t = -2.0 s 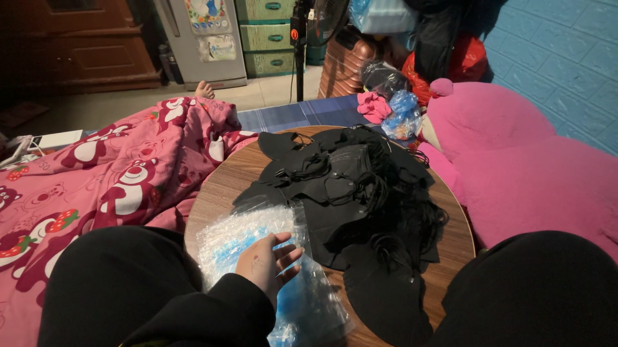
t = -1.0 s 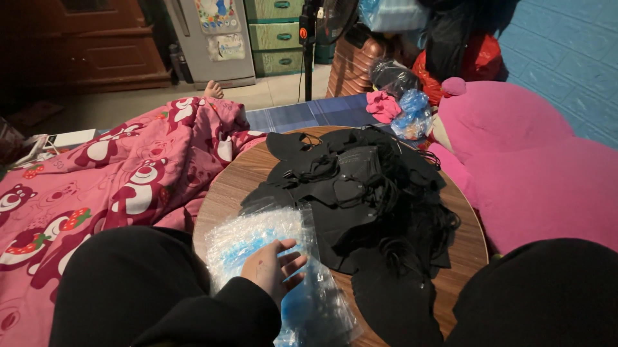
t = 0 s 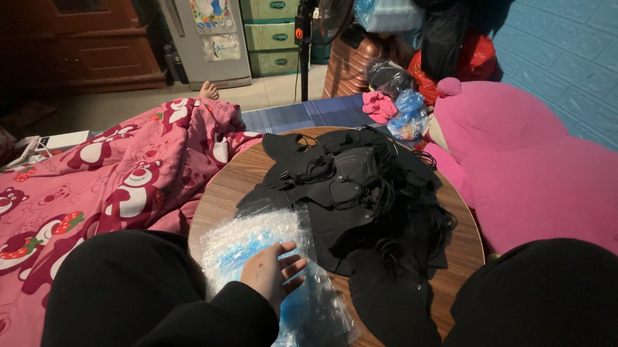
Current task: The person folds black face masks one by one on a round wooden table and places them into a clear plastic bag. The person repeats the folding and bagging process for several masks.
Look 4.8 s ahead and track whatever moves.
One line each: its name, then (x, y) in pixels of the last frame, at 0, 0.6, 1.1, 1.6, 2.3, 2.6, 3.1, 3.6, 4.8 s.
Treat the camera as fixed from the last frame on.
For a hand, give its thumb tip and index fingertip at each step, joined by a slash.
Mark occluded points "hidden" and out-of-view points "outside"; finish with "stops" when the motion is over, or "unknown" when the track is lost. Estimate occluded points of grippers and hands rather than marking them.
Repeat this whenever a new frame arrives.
black face mask: (390, 304) (390, 304) (390, 304) (392, 309) (379, 295) (378, 291) (374, 266) (349, 245) (301, 245)
left hand: (277, 248)/(293, 245) (276, 245)/(294, 246) (290, 252)/(300, 253) (291, 251)/(305, 256) (300, 253)/(311, 255) (299, 254)/(313, 258) (321, 259)/(316, 241) (322, 246)/(334, 254) (285, 222)/(310, 236)

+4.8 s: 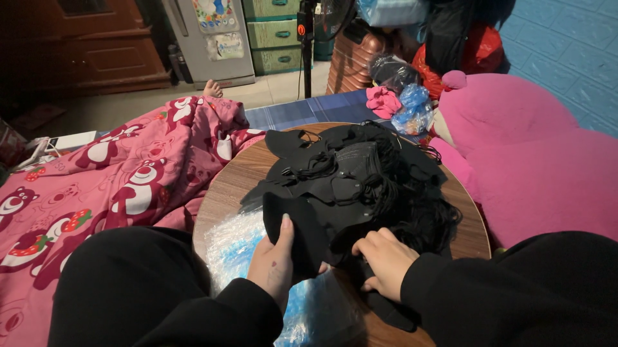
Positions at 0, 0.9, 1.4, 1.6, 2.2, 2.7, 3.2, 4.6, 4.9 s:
black face mask: (297, 234) (321, 241) (309, 235) (314, 241) (341, 264) (344, 266) (343, 264) (292, 230) (293, 230)
black face mask: (386, 291) (362, 248) (343, 234) (352, 240) (355, 260) (353, 263) (352, 261) hidden hidden
black face mask: hidden hidden hidden hidden hidden hidden hidden (387, 291) (374, 254)
left hand: (284, 215)/(310, 229) (322, 224)/(347, 249) (316, 224)/(341, 238) (325, 224)/(349, 243) (344, 239)/(368, 254) (343, 243)/(360, 264) (337, 240)/(351, 264) (277, 215)/(301, 229) (278, 214)/(303, 229)
right hand: (370, 288)/(357, 254) (366, 219)/(364, 213) (368, 214)/(377, 188) (372, 212)/(372, 199) (354, 232)/(344, 219) (354, 234)/(343, 222) (351, 233)/(347, 223) (371, 290)/(370, 267) (366, 227)/(373, 214)

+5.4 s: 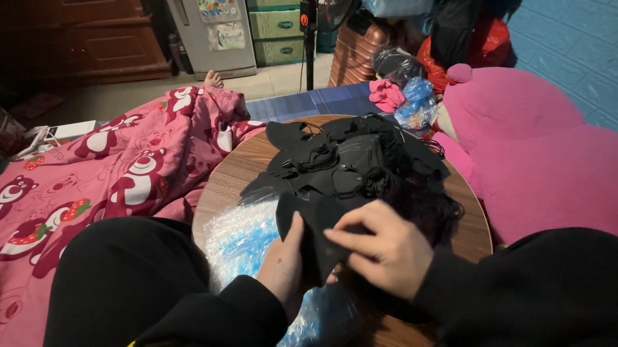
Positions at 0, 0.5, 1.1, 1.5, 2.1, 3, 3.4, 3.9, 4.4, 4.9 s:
black face mask: (304, 231) (306, 230) (324, 245) (340, 256) (344, 257) (340, 265) (333, 246) (307, 230) stops
black face mask: (334, 239) (344, 236) (348, 240) (348, 251) (350, 254) hidden hidden hidden hidden hidden
left hand: (295, 213)/(330, 231) (317, 222)/(333, 238) (332, 224)/(349, 253) (338, 230)/(352, 269) (339, 238)/(351, 269) (347, 255)/(345, 281) (332, 237)/(339, 262) (291, 214)/(307, 232) (292, 213)/(310, 234) (292, 214)/(312, 234)
right hand: (355, 253)/(329, 236) (354, 228)/(350, 202) (360, 216)/(359, 208) (353, 228)/(349, 213) (353, 228)/(348, 217) (343, 239)/(333, 223) (349, 246)/(345, 203) (371, 259)/(369, 236) (374, 281)/(363, 245) (370, 266)/(374, 252)

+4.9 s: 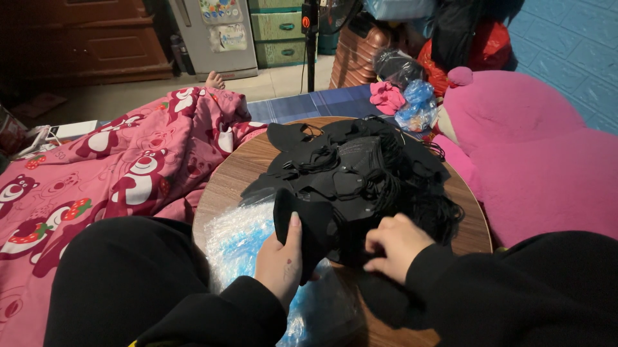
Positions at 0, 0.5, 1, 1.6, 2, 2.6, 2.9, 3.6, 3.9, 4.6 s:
black face mask: (307, 231) (305, 232) (304, 231) (310, 233) (310, 232) (310, 234) (310, 233) (302, 222) (320, 232) (328, 245)
black face mask: (388, 281) (377, 213) (389, 204) (377, 211) (372, 213) (373, 215) (373, 215) (404, 189) (398, 176) (345, 239)
left hand: (293, 214)/(313, 234) (287, 219)/(306, 238) (289, 216)/(308, 237) (295, 215)/(315, 238) (295, 215)/(317, 239) (295, 215)/(314, 237) (294, 215)/(314, 236) (287, 206)/(311, 223) (304, 211)/(330, 236) (330, 222)/(349, 262)
right hand: (370, 266)/(374, 253) (400, 186)/(407, 180) (418, 184)/(423, 165) (393, 204)/(400, 187) (351, 248)/(395, 184) (358, 240)/(394, 182) (365, 244)/(389, 189) (413, 172)/(419, 172) (428, 163)/(429, 152) (352, 227)/(346, 204)

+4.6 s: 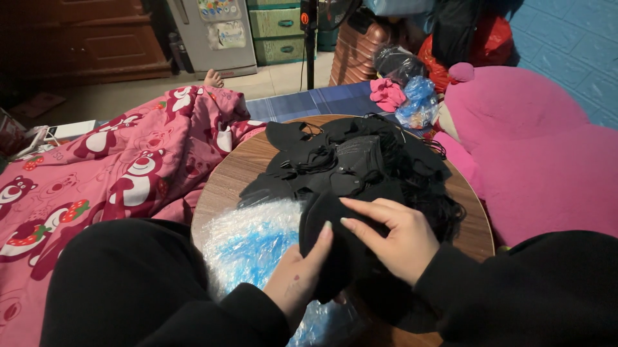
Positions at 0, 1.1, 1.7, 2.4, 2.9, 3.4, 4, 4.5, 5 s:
black face mask: (326, 246) (340, 248) (343, 241) stops
left hand: (328, 222)/(348, 262) (335, 238)/(343, 263) (336, 261)/(336, 256) (336, 262)/(335, 264) (336, 262)/(337, 262) (338, 258)/(337, 260) (338, 254)/(336, 265) stops
right hand: (350, 227)/(344, 204) (345, 226)/(341, 210) (329, 244)/(330, 216) (326, 248)/(327, 219) (326, 248)/(327, 221) (328, 247)/(328, 222) stops

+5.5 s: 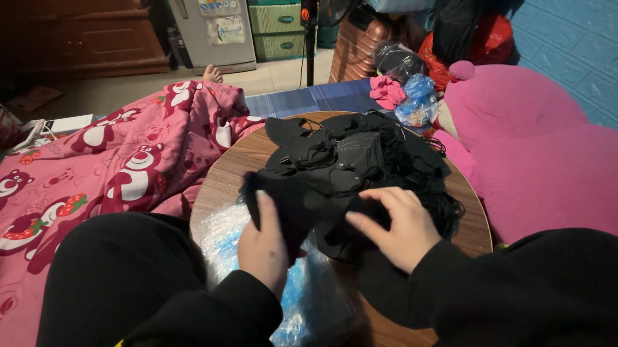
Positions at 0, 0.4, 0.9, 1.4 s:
black face mask: (283, 212) (278, 215) (307, 224) (311, 235)
black face mask: (372, 212) (366, 217) (401, 169) (344, 227)
left hand: (258, 195)/(289, 209) (255, 197)/(290, 209) (287, 203)/(314, 229) (320, 211)/(342, 244)
right hand: (354, 220)/(364, 199) (365, 239)/(363, 193) (431, 148)/(424, 150) (361, 216)/(360, 195)

